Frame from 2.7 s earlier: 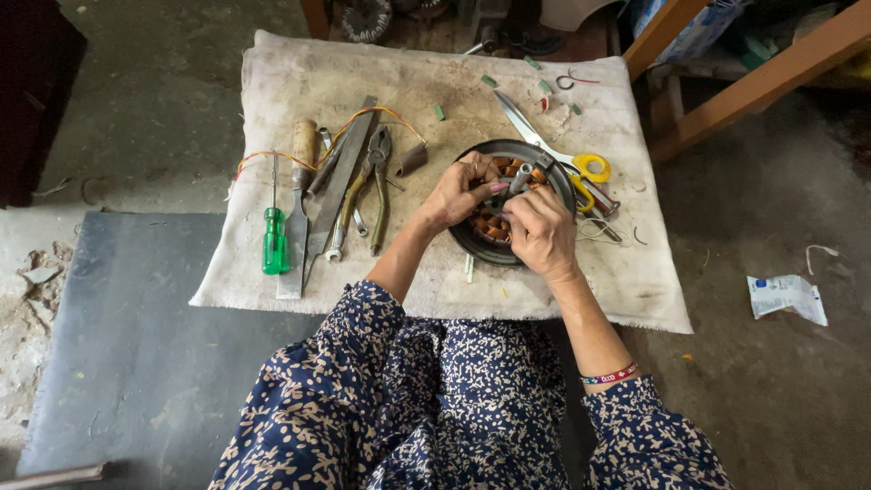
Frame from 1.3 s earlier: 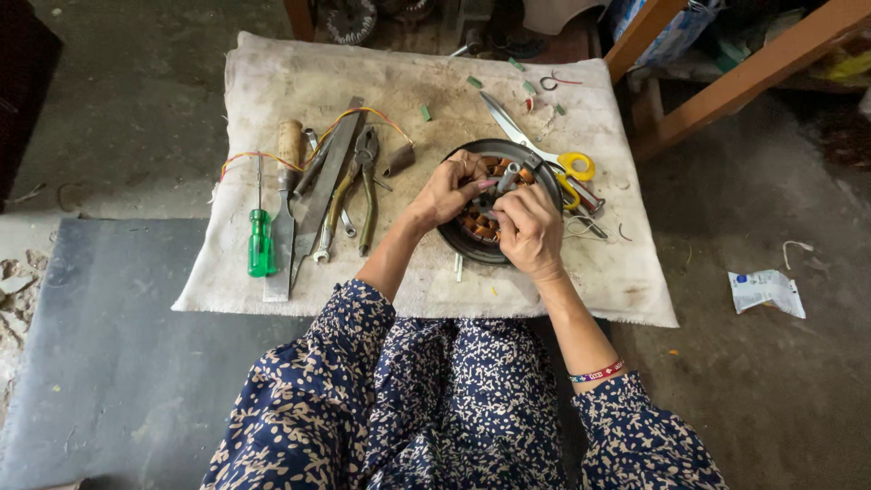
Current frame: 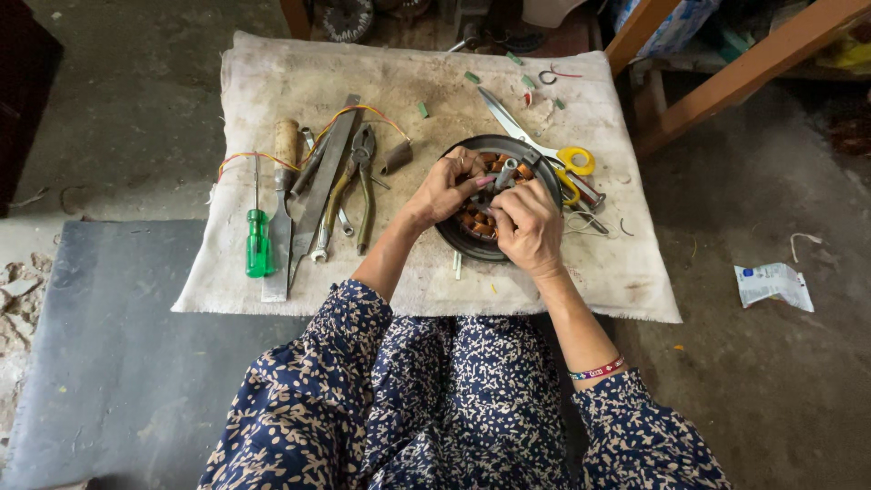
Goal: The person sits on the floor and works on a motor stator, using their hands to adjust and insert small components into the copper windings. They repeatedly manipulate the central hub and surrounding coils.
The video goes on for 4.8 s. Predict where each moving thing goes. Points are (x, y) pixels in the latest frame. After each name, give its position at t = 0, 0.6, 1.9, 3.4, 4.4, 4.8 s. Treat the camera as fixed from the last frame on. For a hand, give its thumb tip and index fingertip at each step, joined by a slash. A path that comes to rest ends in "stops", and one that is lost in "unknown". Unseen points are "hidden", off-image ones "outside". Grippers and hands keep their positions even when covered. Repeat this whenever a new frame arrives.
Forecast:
small razor blade: (490, 211) hidden (496, 212) (494, 210) (518, 198) (515, 197)
left hand: (490, 183)/(476, 185) (493, 172)/(482, 179) (464, 133)/(495, 161) (466, 142)/(490, 172) (485, 192)/(491, 175) (492, 199)/(495, 190)
right hand: (497, 206)/(499, 206) (510, 193)/(518, 197) (502, 208)/(507, 206) (499, 210)/(503, 206) (517, 200)/(524, 203) (515, 200)/(523, 201)

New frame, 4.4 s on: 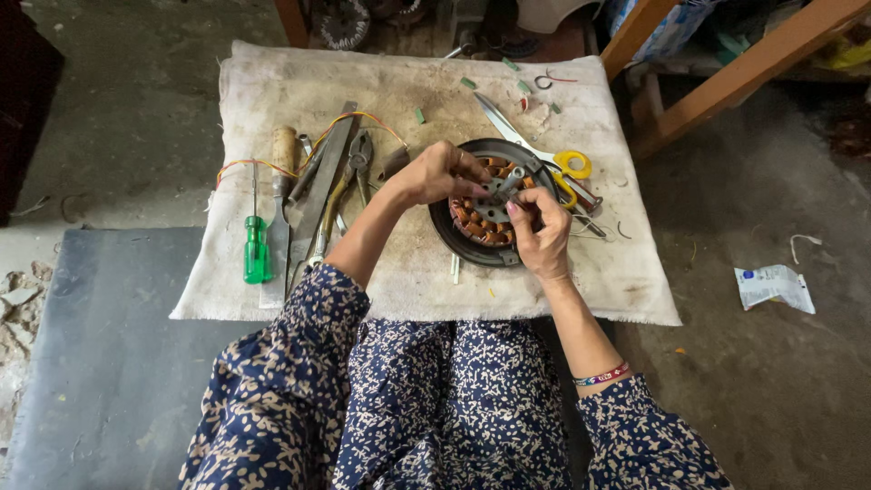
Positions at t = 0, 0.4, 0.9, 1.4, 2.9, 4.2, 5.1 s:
small razor blade: (512, 200) (509, 200) (507, 201) (502, 202) (487, 210) stops
left hand: (479, 195)/(485, 179) (486, 202)/(490, 193) (488, 198)/(492, 192) (482, 195)/(483, 190) (484, 198)/(477, 194) (481, 188)/(473, 185) (481, 187)/(465, 187)
right hand: (510, 202)/(518, 205) (508, 203)/(516, 204) (508, 203)/(515, 203) (504, 202)/(511, 203) (497, 208)/(499, 204) stops

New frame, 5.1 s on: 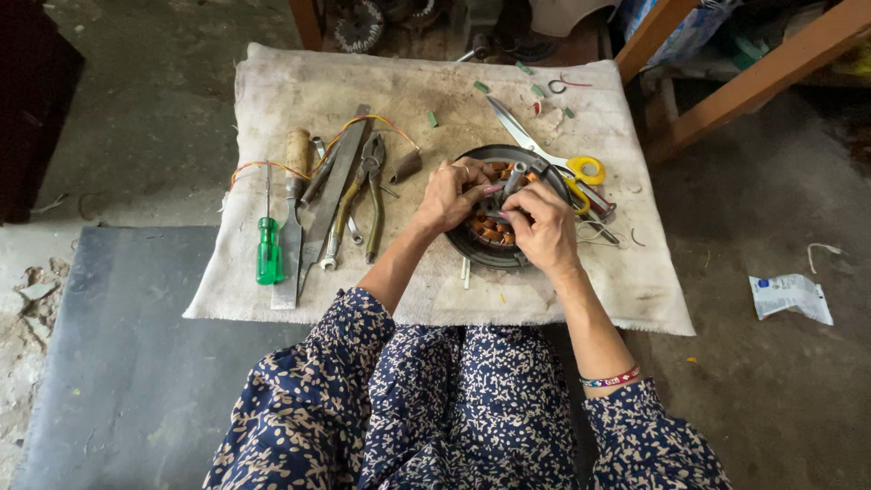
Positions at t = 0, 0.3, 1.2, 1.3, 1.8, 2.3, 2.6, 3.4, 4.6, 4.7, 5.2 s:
small razor blade: (497, 214) (503, 207) (498, 216) (496, 212) (496, 216) (497, 214) (500, 206) (503, 206) (524, 207) stops
left hand: (494, 190)/(478, 189) (493, 190)/(481, 189) (493, 190)/(482, 185) (495, 191)/(479, 190) (496, 189)/(480, 187) (494, 189)/(481, 186) (494, 189)/(485, 182) (496, 189)/(484, 185) (471, 182)/(462, 176) (480, 187)/(468, 187) (501, 203)/(493, 195)
right hand: (506, 211)/(509, 206) (510, 201)/(516, 198) (507, 212)/(511, 210) (507, 208)/(512, 207) (505, 212)/(510, 211) (508, 208)/(511, 207) (508, 202)/(510, 202) (512, 202)/(513, 201) (521, 215)/(527, 205) stops

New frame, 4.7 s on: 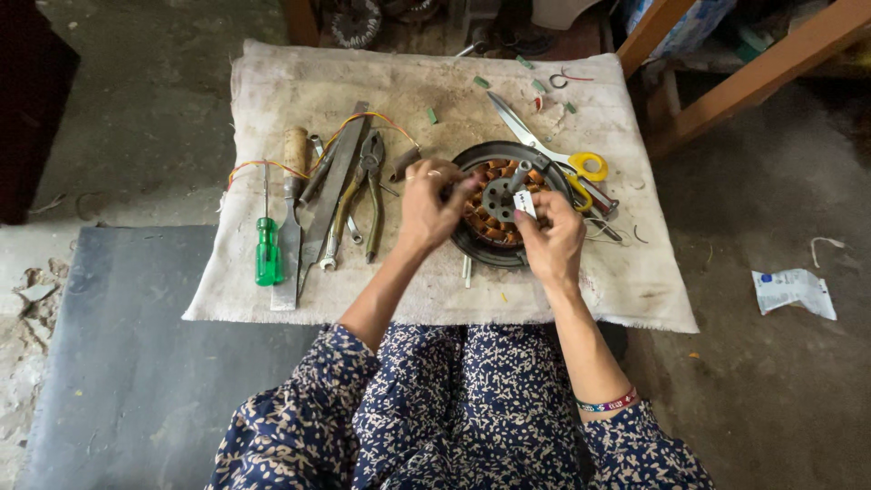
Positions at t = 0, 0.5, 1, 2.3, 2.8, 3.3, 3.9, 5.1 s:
small razor blade: (524, 203) (522, 203) (523, 201) (536, 197) (531, 200) (509, 211) (498, 210) (494, 215)
left hand: (476, 183)/(464, 182) (499, 198)/(491, 190) (505, 225)/(509, 211) (504, 213)/(514, 223) (504, 215)/(510, 217) (501, 234)/(509, 237) (495, 239)/(496, 227) (493, 246)/(504, 219)
right hand: (520, 211)/(527, 201) (517, 212)/(529, 195) (520, 209)/(530, 191) (536, 206)/(546, 194) (530, 209)/(540, 198) (518, 217)/(516, 209) (509, 213)/(511, 206) (504, 216)/(508, 212)

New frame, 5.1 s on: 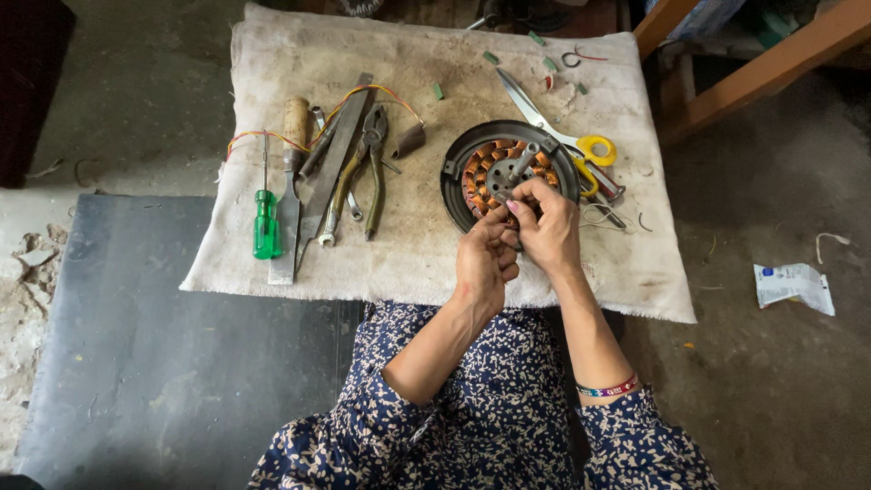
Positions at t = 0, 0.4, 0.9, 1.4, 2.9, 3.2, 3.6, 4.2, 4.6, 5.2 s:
small razor blade: (504, 197) (502, 202) (506, 207) (520, 194) (499, 198) (499, 197) (500, 199) (500, 205) (508, 205) (597, 212)
left hand: (500, 230)/(512, 203) (500, 234)/(511, 206) (501, 243)/(512, 214) (507, 233)/(519, 210) (498, 234)/(503, 206) (494, 230)/(501, 204) (492, 229)/(502, 205) (492, 235)/(507, 208) (494, 237)/(510, 210) (497, 269)/(503, 232)
right hand: (514, 199)/(518, 195) (511, 202)/(516, 197) (516, 210)/(519, 207) (527, 197)/(532, 191) (510, 199)/(513, 193) (511, 199)/(513, 194) (509, 202)/(511, 197) (509, 207)/(512, 203) (515, 209)/(518, 206) (603, 221)/(610, 205)

